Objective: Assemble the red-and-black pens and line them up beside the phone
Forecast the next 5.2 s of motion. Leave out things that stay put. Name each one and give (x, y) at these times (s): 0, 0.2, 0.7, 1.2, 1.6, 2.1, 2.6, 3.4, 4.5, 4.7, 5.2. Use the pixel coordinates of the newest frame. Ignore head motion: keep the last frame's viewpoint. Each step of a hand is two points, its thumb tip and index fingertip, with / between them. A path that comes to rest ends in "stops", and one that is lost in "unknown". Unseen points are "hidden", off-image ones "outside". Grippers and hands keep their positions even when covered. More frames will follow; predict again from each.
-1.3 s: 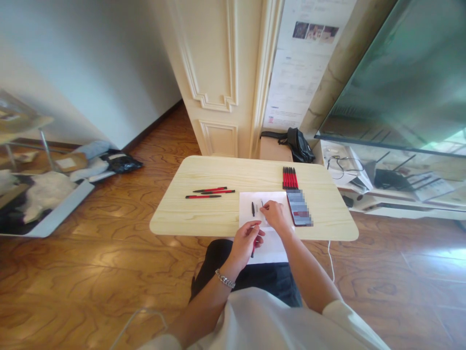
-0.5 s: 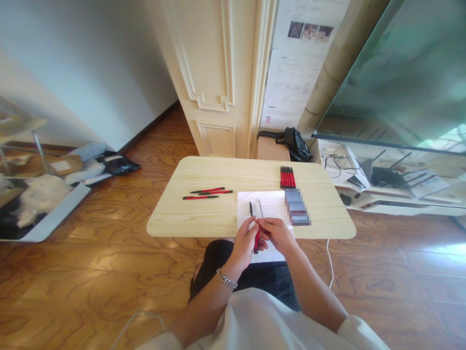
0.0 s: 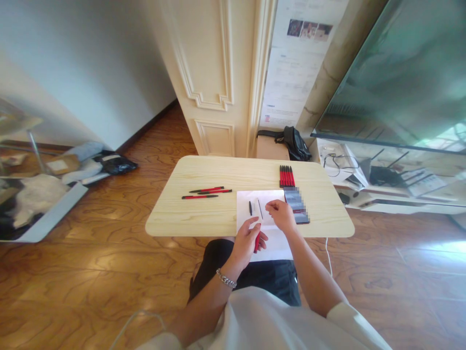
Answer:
red pen barrel: (258, 241) (255, 241) (256, 238) (265, 227) (272, 206) (271, 208) (271, 208) (265, 209) (249, 223) stops
left hand: (259, 224)/(260, 219) (258, 224)/(260, 222) (256, 221)/(258, 220) (262, 220)/(259, 216) (254, 223)/(254, 222) (240, 218)/(239, 217) (238, 222)/(239, 220) (247, 220)/(248, 215) (253, 222)/(255, 218) (256, 222)/(259, 218) (257, 223)/(260, 220)
right hand: (266, 207)/(265, 206) (266, 205)/(265, 207) (273, 203)/(271, 204) (267, 225)/(264, 223) (272, 207)/(272, 207) (278, 208)/(275, 210) (281, 212)/(277, 211) (267, 206)/(265, 209) (265, 206)/(264, 207) (263, 207)/(259, 205) (261, 213)/(257, 212)

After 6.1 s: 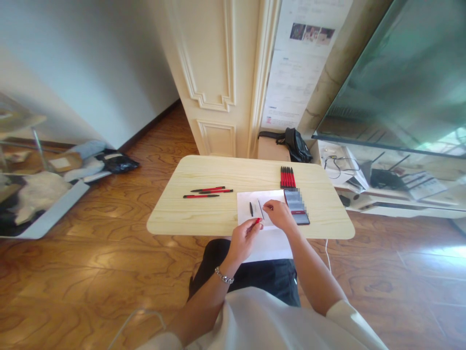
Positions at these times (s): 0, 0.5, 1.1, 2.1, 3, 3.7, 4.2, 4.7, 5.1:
thin ink refill: (261, 210) (260, 201) (260, 204) (253, 210) (256, 210) (258, 211) (257, 212) (256, 212) (251, 214)
right hand: (264, 207)/(263, 207) (263, 203)/(262, 205) (263, 202)/(261, 201) (261, 207)/(259, 206) (265, 196)/(262, 196) (265, 196)/(262, 196) (262, 200)/(259, 202) (260, 201)/(258, 204) (255, 210)/(253, 211)

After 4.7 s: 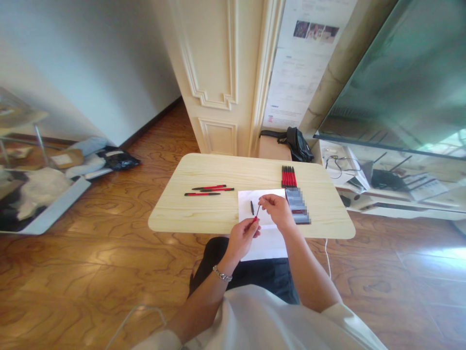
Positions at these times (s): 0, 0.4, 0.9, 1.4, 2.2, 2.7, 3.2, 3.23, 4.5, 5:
red pen barrel: (252, 224) (249, 224) (246, 223) (251, 224) (254, 231) (259, 235) (254, 226) (254, 231) (255, 235) (257, 235)
black pen grip tip: (252, 207) (252, 207) (257, 201) (263, 192) (258, 208) (260, 210) (261, 209) (260, 210) (259, 215) (260, 216)
right hand: (262, 200)/(259, 203) (256, 209)/(254, 210) (256, 198)/(256, 203) (266, 191)/(264, 192) (260, 207)/(258, 207) (262, 210)/(258, 208) (259, 210)/(259, 211) (262, 208)/(260, 208) (260, 208)/(258, 211) (261, 208)/(260, 214)

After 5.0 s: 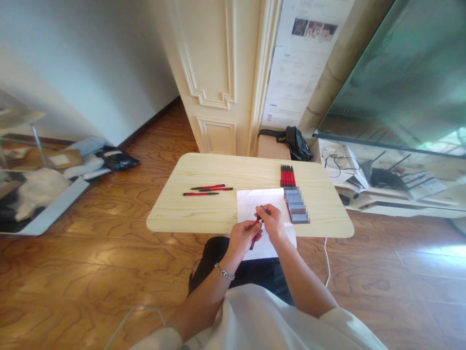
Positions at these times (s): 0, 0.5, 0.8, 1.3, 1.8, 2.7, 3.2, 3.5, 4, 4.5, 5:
red pen barrel: (255, 234) (255, 234) (255, 234) (258, 234) (260, 212) (288, 204) (280, 203) (266, 192) (263, 191) stops
black pen grip tip: (258, 216) (258, 213) (259, 216) (259, 215) (244, 204) (275, 216) (270, 212) (252, 194) stops
left hand: (261, 224)/(263, 227) (262, 223)/(263, 226) (262, 224)/(263, 227) (263, 223)/(265, 228) (255, 207)/(258, 210) (250, 218)/(250, 216) (244, 210)/(245, 200) stops
right hand: (259, 207)/(258, 213) (262, 207)/(256, 207) (261, 208)/(260, 213) (262, 208)/(259, 212) (265, 219)/(265, 214) (303, 190)/(293, 197) (290, 183)/(283, 191) (278, 182)/(265, 187) (253, 189)/(250, 191) (249, 191)/(248, 192) (249, 192)/(249, 194)

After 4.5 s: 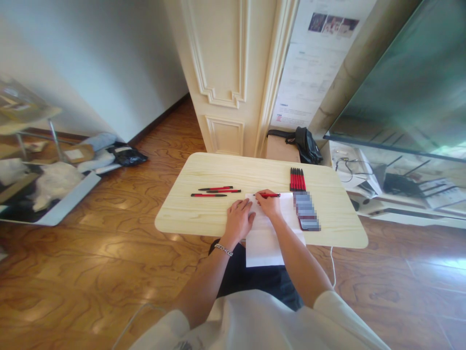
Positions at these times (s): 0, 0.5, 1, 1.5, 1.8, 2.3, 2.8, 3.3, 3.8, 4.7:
red pen barrel: (269, 195) (270, 195) (285, 195) (289, 204) (289, 200) (277, 215) (291, 218) (316, 183) (308, 181) (305, 180)
black pen grip tip: (258, 195) (258, 196) (273, 203) (276, 212) (277, 208) (260, 204) (282, 200) (314, 172) (306, 172) (304, 171)
left hand: (253, 213)/(254, 203) (254, 213)/(254, 203) (253, 214)/(254, 204) (246, 211)/(246, 206) (261, 221)/(262, 216) (267, 207)/(270, 209) (287, 209)/(289, 208) (259, 206)/(258, 202) (243, 209)/(242, 206) (244, 209)/(243, 206)
right hand: (258, 194)/(257, 195) (259, 195)/(258, 196) (278, 188)/(276, 188) (304, 191)/(290, 200) (304, 187)/(293, 189) (283, 221)/(280, 216) (290, 220)/(287, 220) (313, 184)/(313, 185) (305, 181)/(307, 182) (306, 179)/(307, 181)

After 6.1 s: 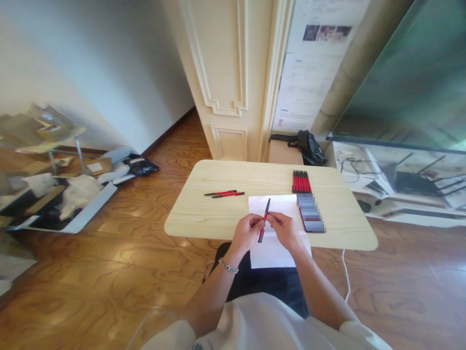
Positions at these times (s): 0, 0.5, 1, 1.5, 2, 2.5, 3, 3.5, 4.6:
red-and-black pen: (264, 221) (274, 219) (272, 220) (272, 221) (272, 219) (267, 220) (271, 226) (270, 232) (270, 232)
left hand: (265, 221)/(265, 222) (264, 227)/(268, 225) (263, 224)/(268, 222) (260, 222)/(262, 222) (265, 218)/(265, 216) (274, 218)/(273, 221) (276, 221)/(273, 231) (275, 222)/(276, 227) (276, 222)/(277, 228)
right hand: (270, 217)/(266, 216) (272, 213)/(274, 219) (269, 214)/(272, 217) (274, 211)/(276, 215) (270, 206)/(272, 212) (272, 210)/(269, 210) (275, 206)/(269, 212) (275, 206)/(271, 209) (276, 208)/(271, 209)

